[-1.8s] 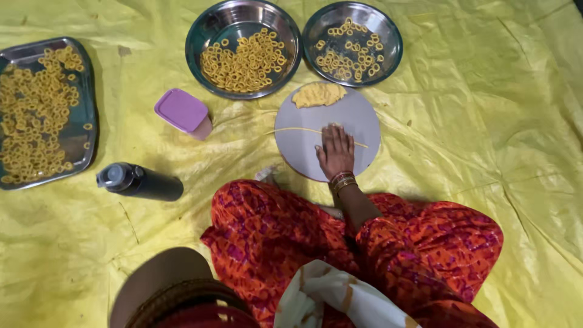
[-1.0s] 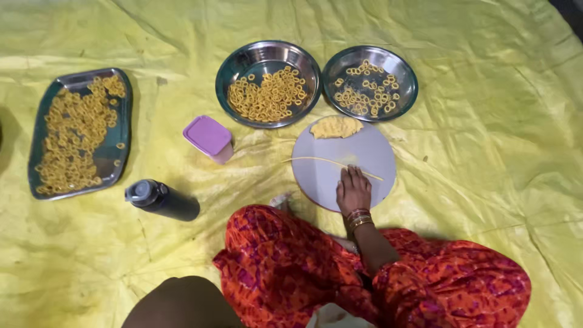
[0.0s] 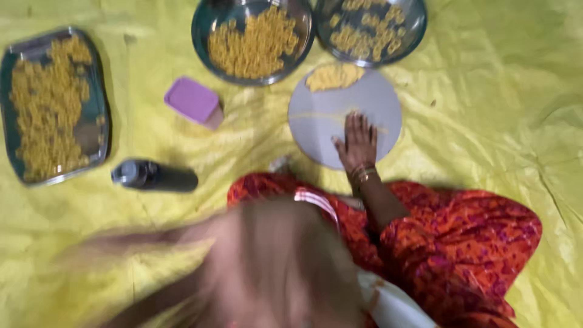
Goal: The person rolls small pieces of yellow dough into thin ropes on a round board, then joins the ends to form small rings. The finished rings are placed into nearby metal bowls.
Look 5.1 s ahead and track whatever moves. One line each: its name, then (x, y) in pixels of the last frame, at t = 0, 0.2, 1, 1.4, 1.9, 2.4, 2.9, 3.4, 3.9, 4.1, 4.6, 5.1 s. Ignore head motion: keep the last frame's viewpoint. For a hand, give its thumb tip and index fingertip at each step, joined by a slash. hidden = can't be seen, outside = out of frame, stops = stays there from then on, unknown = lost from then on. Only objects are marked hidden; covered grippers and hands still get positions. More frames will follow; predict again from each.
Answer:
thin yellow dough rope: (337, 118) (344, 116) (345, 114) (343, 107) (350, 119) (346, 112) (347, 114) (344, 112) (345, 114) (346, 111) (344, 118) (345, 118)
left hand: (296, 128)/(282, 107) (327, 91)/(324, 69) (315, 117)/(318, 108) (311, 114)/(316, 110) (308, 112)/(310, 107) (301, 107)/(303, 103) (301, 106)/(300, 100) (291, 107)/(293, 110) (297, 111)/(297, 109) (299, 109)/(302, 102) (298, 112)/(300, 106) (315, 112)/(320, 102)
right hand: (337, 139)/(351, 115) (330, 142)/(346, 114) (330, 139)/(355, 114) (328, 122)/(349, 100) (337, 145)/(360, 122) (338, 130)/(361, 107) (336, 137)/(356, 114) (336, 134)/(357, 112) (342, 132)/(364, 111) (340, 135)/(364, 112) (337, 146)/(361, 123) (343, 148)/(358, 126)

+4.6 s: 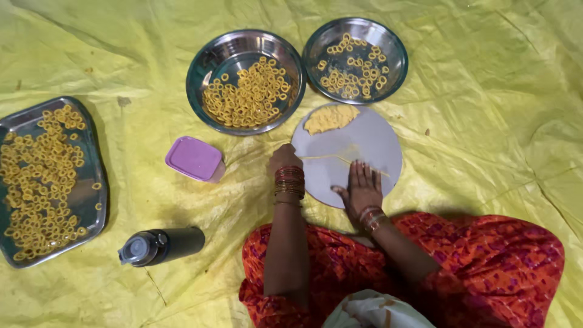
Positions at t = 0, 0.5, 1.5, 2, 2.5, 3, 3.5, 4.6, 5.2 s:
thin yellow dough rope: (339, 158) (340, 158) (340, 158) (340, 158) (342, 159) (342, 156) (372, 165) (347, 160) (357, 161)
left hand: (293, 157)/(293, 150) (310, 155)/(313, 145) (331, 149)/(331, 139) (334, 155)/(335, 146) (332, 163)/(332, 150) (331, 155)/(329, 144) (335, 159)/(337, 146) (325, 152)/(322, 147) (350, 180)/(349, 176)
right hand: (336, 185)/(355, 160) (342, 187)/(353, 164) (341, 166)/(340, 157) (340, 166)/(338, 158) (349, 163)/(347, 158) (346, 164)/(344, 152) (345, 165)/(337, 156) (362, 171)/(364, 167) (364, 175)/(361, 171)

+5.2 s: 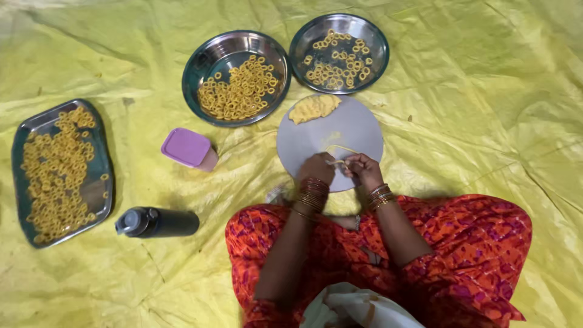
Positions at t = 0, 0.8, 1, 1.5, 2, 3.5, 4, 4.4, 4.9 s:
left hand: (331, 167)/(331, 163) (324, 166)/(329, 167) (318, 165)/(319, 164) (318, 172)/(317, 171) (331, 171)/(330, 162) (324, 162)/(322, 157) (327, 167)/(323, 159) stops
right hand: (350, 163)/(346, 160) (342, 169)/(336, 165) (348, 166)/(341, 165) (342, 164)/(333, 155) (337, 157)/(333, 153) (333, 169)/(330, 165) (334, 165)/(331, 162) (342, 160)/(336, 151) (338, 161)/(332, 155)

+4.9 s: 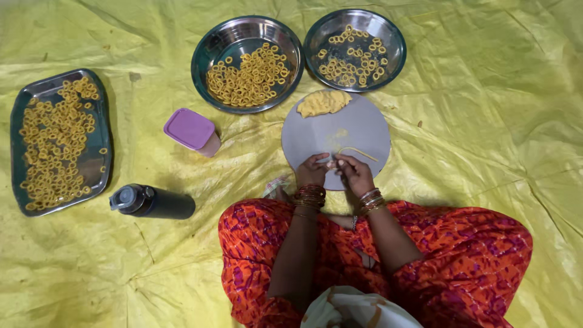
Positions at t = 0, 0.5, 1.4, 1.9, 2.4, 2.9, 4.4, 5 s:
thin yellow dough rope: (352, 149) (350, 149) (347, 149) (352, 152) (358, 156) (354, 155) hidden (349, 161)
left hand: (333, 166)/(327, 157) (332, 157)/(333, 151) (326, 167)/(331, 158) (332, 159)/(330, 152) (328, 156)/(328, 148) (333, 161)/(331, 151) (328, 154)/(325, 145) (321, 165)/(324, 161)
right hand: (342, 163)/(336, 156) (345, 157)/(338, 159) (339, 171)/(336, 162) (338, 167)/(337, 159) (339, 163)/(337, 158) (339, 163)/(340, 160) (345, 155)/(341, 153) (357, 118)/(357, 102)

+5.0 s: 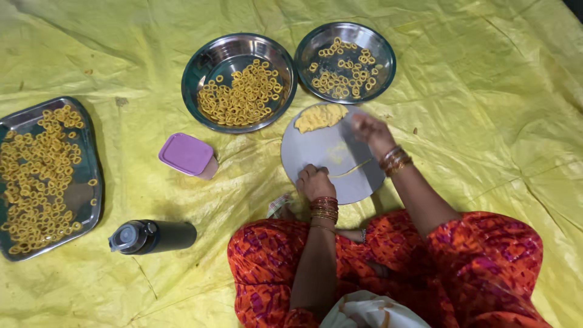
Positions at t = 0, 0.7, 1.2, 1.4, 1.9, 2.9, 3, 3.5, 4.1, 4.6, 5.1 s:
thin yellow dough rope: (351, 170) (345, 180) (347, 168) (346, 168) (347, 174) (341, 165) (340, 165) (345, 172) (351, 179) (339, 161) (343, 150)
left hand: (323, 176)/(326, 172) (334, 179)/(330, 177) (335, 176)/(333, 174) (334, 170)/(331, 168) (335, 170)/(331, 162) (338, 176)/(331, 165) (339, 176)/(331, 164) (338, 168)/(334, 157) (322, 161)/(321, 157) (311, 163)/(308, 153) (311, 164)/(307, 154)
right hand: (356, 128)/(355, 112) (354, 176)/(350, 173) (352, 171)/(350, 165) (351, 173)/(348, 167) (345, 178)/(343, 172) (351, 169)/(344, 156) (349, 168)/(342, 157) (351, 170)/(344, 171) (346, 127)/(344, 122) (347, 164)/(344, 157) (328, 165)/(342, 144)

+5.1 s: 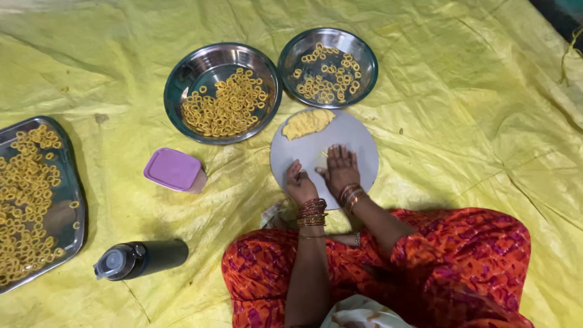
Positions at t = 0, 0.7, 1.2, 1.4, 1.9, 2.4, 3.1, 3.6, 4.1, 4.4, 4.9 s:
thin yellow dough rope: (333, 156) (328, 157) (328, 158) (335, 171) (340, 169) (338, 175) (329, 172) (324, 179) (334, 171) (331, 161) (330, 161)
right hand: (319, 171)/(331, 150) (315, 172)/(324, 149) (315, 171)/(325, 148) (318, 191)/(324, 163) (314, 182)/(316, 156) (313, 188)/(315, 163) (315, 200)/(322, 171) (316, 211)/(322, 182) (326, 193)/(337, 165) (320, 174)/(339, 151) (320, 177)/(340, 152)

